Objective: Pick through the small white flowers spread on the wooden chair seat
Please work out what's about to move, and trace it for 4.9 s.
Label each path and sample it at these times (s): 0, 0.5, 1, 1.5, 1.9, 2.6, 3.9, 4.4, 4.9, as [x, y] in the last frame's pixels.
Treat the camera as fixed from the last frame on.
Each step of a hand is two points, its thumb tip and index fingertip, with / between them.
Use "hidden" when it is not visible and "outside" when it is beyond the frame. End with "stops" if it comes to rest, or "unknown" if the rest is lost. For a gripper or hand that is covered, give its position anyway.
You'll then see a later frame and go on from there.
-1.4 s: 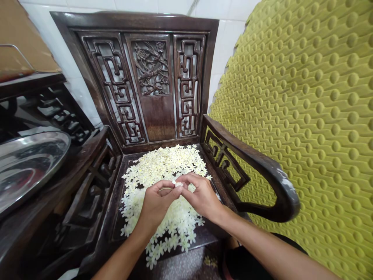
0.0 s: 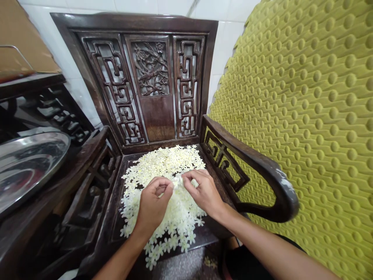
right hand: [185, 179]/[182, 182] [178, 186]/[177, 182] [189, 178]/[187, 182] [176, 186]/[175, 187] [180, 186]/[179, 190] [179, 186]/[178, 189] stops

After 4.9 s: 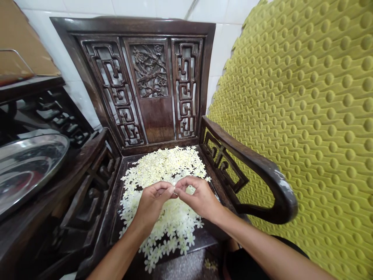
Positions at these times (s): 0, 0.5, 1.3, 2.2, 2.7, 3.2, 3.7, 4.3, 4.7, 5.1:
small white flower: [174, 187] [173, 187] [174, 184] [174, 186] [175, 187] [176, 188] [176, 187] [162, 180] [172, 186] [173, 187]
left hand: [175, 188]/[176, 191] [171, 184]/[172, 188] [173, 184]/[174, 187] [174, 187]/[177, 190] [176, 187]/[177, 193] [175, 186]/[176, 193] [176, 186]/[176, 192] [161, 178]/[162, 185] [173, 184]/[173, 193] [172, 185]/[173, 193]
right hand: [176, 190]/[175, 190] [181, 186]/[177, 188] [178, 184]/[178, 185] [178, 187]/[176, 191] [178, 190]/[177, 193] [177, 191]/[178, 193] [176, 190]/[177, 192] [184, 178]/[186, 184] [174, 187]/[173, 191] [176, 186]/[173, 190]

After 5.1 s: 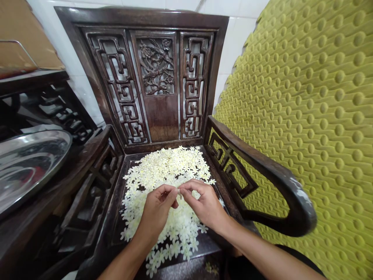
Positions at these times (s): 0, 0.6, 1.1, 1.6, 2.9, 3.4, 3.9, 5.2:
small white flower: [178, 191] [178, 191] [167, 181] [181, 186] [179, 188] [183, 189] [182, 189] hidden
left hand: [178, 188]/[179, 197] [179, 188]/[178, 196] [168, 181]/[169, 193] [184, 192]/[182, 190] [182, 192]/[183, 193] [184, 193]/[182, 191] [183, 191]/[183, 192] [155, 205]/[154, 201]
right hand: [182, 190]/[178, 193] [181, 190]/[176, 193] [194, 177]/[194, 183] [185, 186]/[182, 189] [182, 190]/[181, 196] [186, 187]/[184, 193] [185, 188]/[184, 195] [172, 177]/[173, 177]

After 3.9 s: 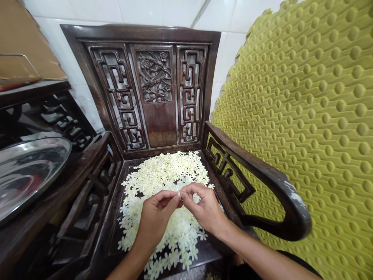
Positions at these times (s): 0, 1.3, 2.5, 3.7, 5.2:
small white flower: hidden hidden [167, 180] [171, 188] [170, 191]
left hand: [181, 197]/[181, 198] [153, 212]/[153, 207] [150, 216]/[150, 213] [172, 190]/[172, 191] [168, 189]/[171, 188]
right hand: [182, 193]/[182, 200] [171, 182]/[171, 183] [167, 181]/[169, 185] [173, 187]/[175, 193] [172, 193]/[174, 195]

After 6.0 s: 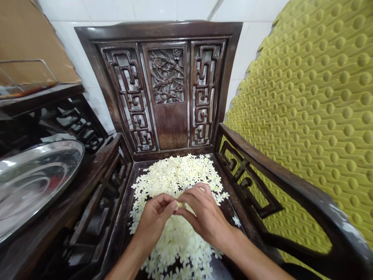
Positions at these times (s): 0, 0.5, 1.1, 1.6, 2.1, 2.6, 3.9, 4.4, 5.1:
left hand: [178, 201]/[178, 208] [180, 202]/[179, 213] [178, 200]/[177, 209] [179, 202]/[179, 211] [179, 200]/[180, 208] [174, 205]/[173, 209] [178, 206]/[179, 212] [177, 204]/[178, 206] [182, 210]/[185, 212]
right hand: [178, 207]/[178, 204] [179, 208]/[184, 218] [181, 208]/[176, 198] [183, 208]/[179, 216] [182, 207]/[182, 211] [179, 214]/[174, 208] [182, 198]/[184, 208] [181, 203]/[179, 202] [184, 202]/[187, 215]

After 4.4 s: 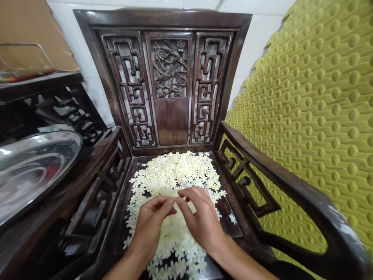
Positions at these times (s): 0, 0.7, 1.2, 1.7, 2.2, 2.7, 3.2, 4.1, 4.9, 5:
left hand: [175, 200]/[176, 201] [179, 205]/[182, 208] [180, 205]/[182, 200] [177, 204]/[177, 205] [179, 205]/[178, 207] [179, 205]/[178, 206] [170, 199]/[168, 197] [175, 204]/[177, 216] [173, 206]/[174, 216] [171, 205]/[173, 213]
right hand: [179, 198]/[177, 197] [181, 197]/[185, 211] [181, 194]/[184, 215] [185, 187]/[177, 203] [178, 198]/[183, 213] [179, 195]/[185, 213] [179, 194]/[177, 205] [180, 202]/[181, 220] [178, 200]/[175, 207] [178, 200]/[175, 197]

